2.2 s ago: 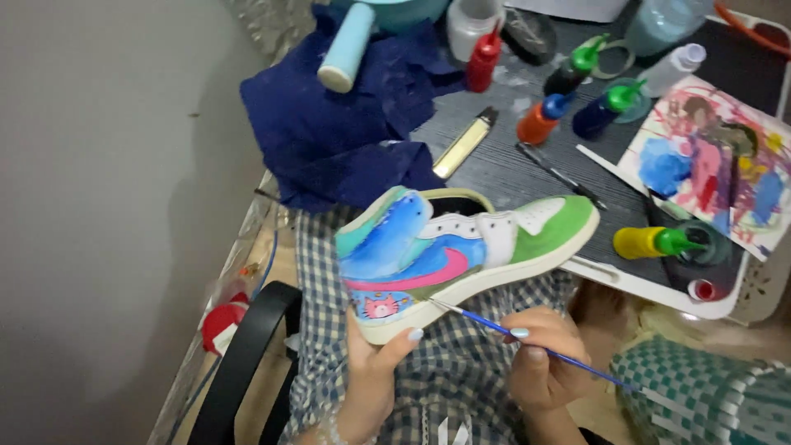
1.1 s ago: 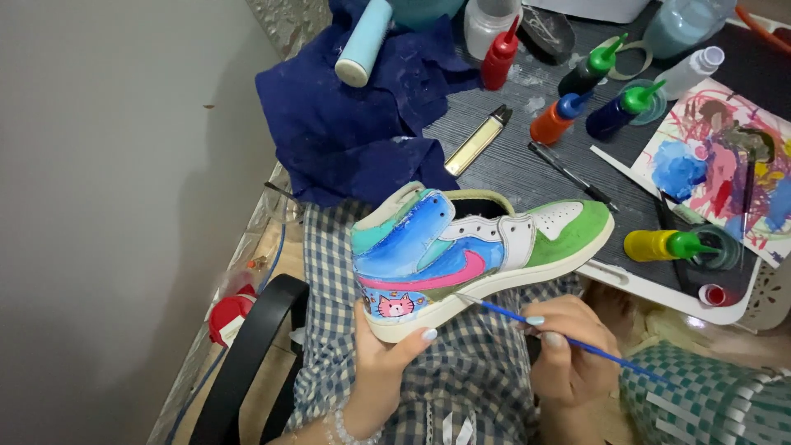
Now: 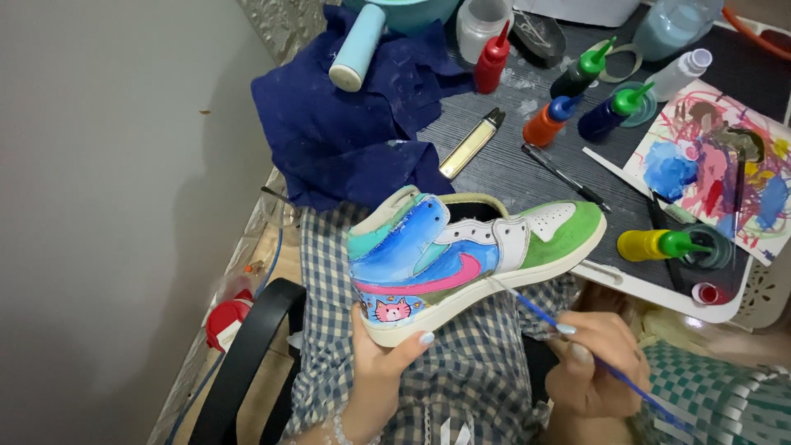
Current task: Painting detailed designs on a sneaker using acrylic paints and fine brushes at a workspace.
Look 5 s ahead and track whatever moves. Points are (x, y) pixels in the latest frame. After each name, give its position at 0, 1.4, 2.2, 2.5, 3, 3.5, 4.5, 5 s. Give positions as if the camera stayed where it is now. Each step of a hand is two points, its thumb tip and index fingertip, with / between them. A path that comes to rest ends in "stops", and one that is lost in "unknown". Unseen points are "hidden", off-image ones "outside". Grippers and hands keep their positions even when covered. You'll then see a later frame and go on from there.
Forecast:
colorful painted high-top sneaker: (463, 260) (463, 259) (462, 260) (463, 260) (463, 260) (463, 260) (461, 219) (456, 181)
fine blue paintbrush: (586, 351) (566, 360) (540, 366) (506, 377) (512, 370) (546, 361) (679, 444) outside
left hand: (428, 336)/(386, 287) (426, 333)/(389, 289) (426, 334)/(385, 287) (427, 334)/(387, 289) (428, 334)/(389, 288) (428, 333)/(389, 286) (394, 230)/(387, 188) (387, 205)/(377, 167)
right hand: (582, 344)/(568, 332) (573, 380)/(566, 359) (540, 382)/(531, 362) (542, 389)/(536, 384) (518, 380)/(504, 363) (545, 362)/(529, 352) outside outside

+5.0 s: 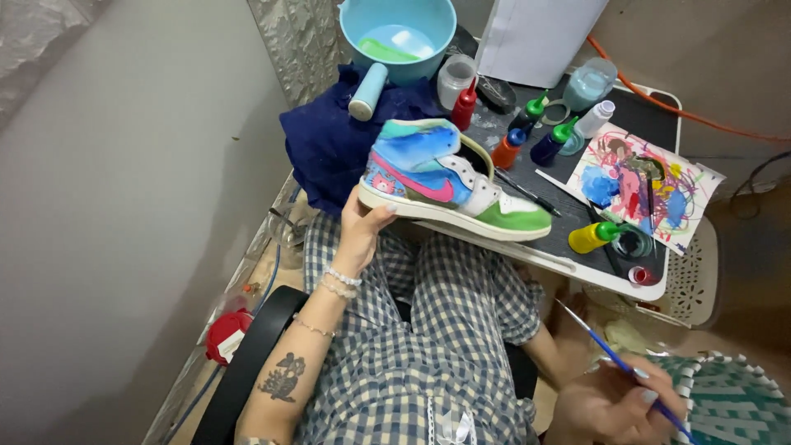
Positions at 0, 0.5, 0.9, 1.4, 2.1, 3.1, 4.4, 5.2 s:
colorful painted high-top sneaker: (445, 184) (448, 188) (453, 198) stops
fine blue paintbrush: (628, 370) (617, 370) (586, 354) (581, 347) (626, 265) (657, 51) (353, 238) (364, 235)
left hand: (391, 205)/(380, 179) (401, 212)/(390, 163) (399, 208)/(386, 162) (397, 207)/(375, 169) (368, 278)/(363, 265) (319, 203)/(305, 190) (327, 220)/(327, 208) (318, 199)/(334, 200)
right hand: (649, 380)/(637, 375) (633, 373)/(626, 372) (592, 354)/(588, 350) (586, 350)/(583, 345) (645, 273)/(641, 268) (645, 46)/(648, 50) (357, 247)/(353, 245) (366, 244)/(362, 242)

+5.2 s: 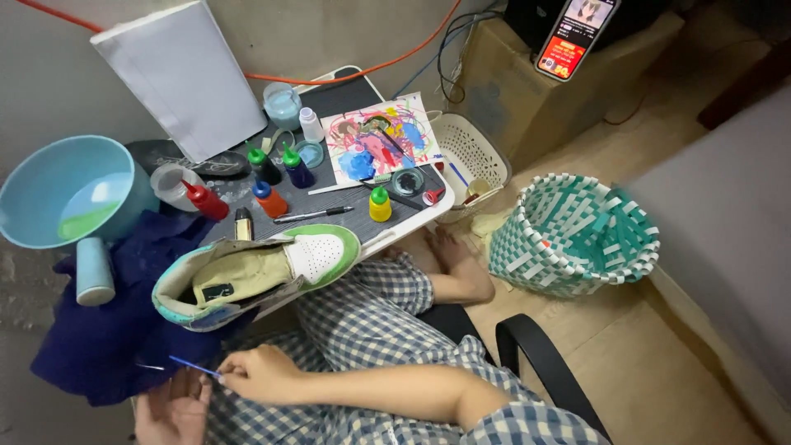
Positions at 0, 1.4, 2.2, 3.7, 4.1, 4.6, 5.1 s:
fine blue paintbrush: (213, 372) (242, 369) (239, 363) (243, 352) (247, 354) (257, 356) (261, 352)
left hand: (151, 383)/(170, 366) (179, 376)/(189, 368) (191, 372)/(201, 354) (153, 376)/(160, 378) (155, 355)/(136, 358) (172, 322)/(169, 324) (181, 319)/(172, 321)
right hand: (221, 378)/(219, 378) (251, 377)/(254, 380) (247, 366)/(240, 364) (248, 356)/(243, 359) (254, 359)/(249, 359) (262, 360)/(257, 363) (266, 355)/(259, 359)

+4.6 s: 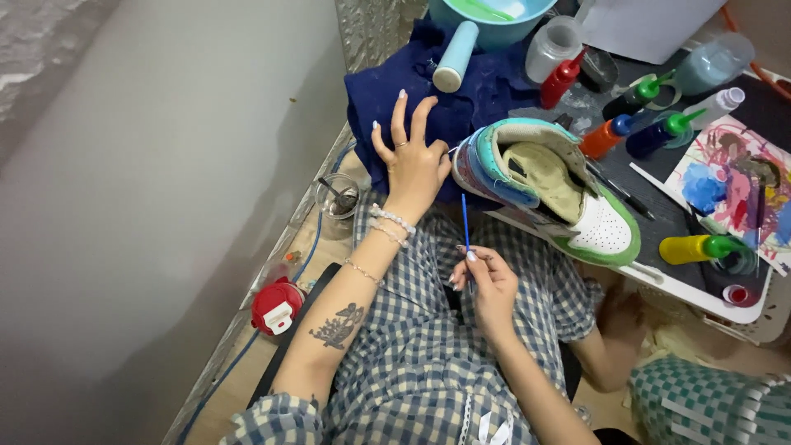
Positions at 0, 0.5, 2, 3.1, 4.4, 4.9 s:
fine blue paintbrush: (467, 245) (474, 246) (537, 349) (528, 320) outside (467, 228)
left hand: (443, 153)/(442, 154) (446, 158)/(443, 153) (471, 286)/(453, 297) (372, 221)/(363, 212) (419, 200)/(421, 196) (419, 195)/(418, 195)
right hand: (470, 253)/(460, 248) (477, 254)/(466, 248) (558, 366)/(554, 353) (542, 330)/(531, 324) outside (474, 240)/(473, 235)

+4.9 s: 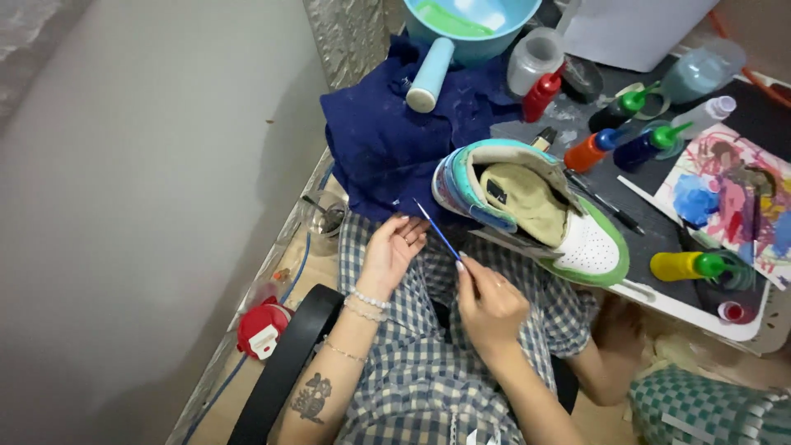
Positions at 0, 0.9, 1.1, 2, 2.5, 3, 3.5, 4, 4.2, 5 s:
fine blue paintbrush: (455, 255) (431, 238) (425, 230) (438, 250) (430, 246) (505, 294) outside outside outside outside
left hand: (408, 216)/(407, 216) (392, 198)/(383, 211) (385, 199)/(380, 217) (406, 207)/(403, 218) (416, 213)/(414, 224) (401, 221)/(408, 228) (411, 239)/(429, 241) (413, 234)/(433, 246) (413, 234)/(433, 244) (418, 239)/(438, 241)
right hand: (462, 267)/(462, 263) (432, 243)/(429, 234) (427, 230)/(424, 238) (434, 247)/(430, 244) (426, 234)/(418, 241) (493, 290)/(487, 284) outside/(487, 2) outside/(500, 9) outside/(486, 4) outside/(486, 5)

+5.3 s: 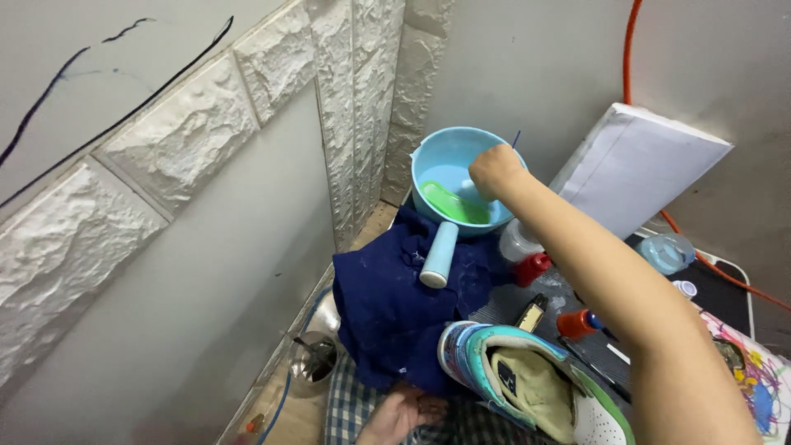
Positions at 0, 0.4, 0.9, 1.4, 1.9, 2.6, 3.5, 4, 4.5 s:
fine blue paintbrush: (501, 167) (535, 144) (545, 258) (429, 411) (387, 383) (386, 394) (407, 414) outside outside
left hand: (419, 389)/(440, 389) (414, 384)/(436, 387) (397, 381)/(402, 376) (370, 358)/(370, 347) (338, 351)/(350, 350) (375, 362)/(364, 365) (352, 347)/(351, 349) (369, 430)/(375, 417) outside
right hand: (492, 181)/(491, 190) (501, 155)/(501, 162) (512, 253)/(513, 246) (425, 405)/(422, 397) (378, 385)/(386, 377) (385, 387)/(385, 387) (405, 407)/(398, 400) outside outside

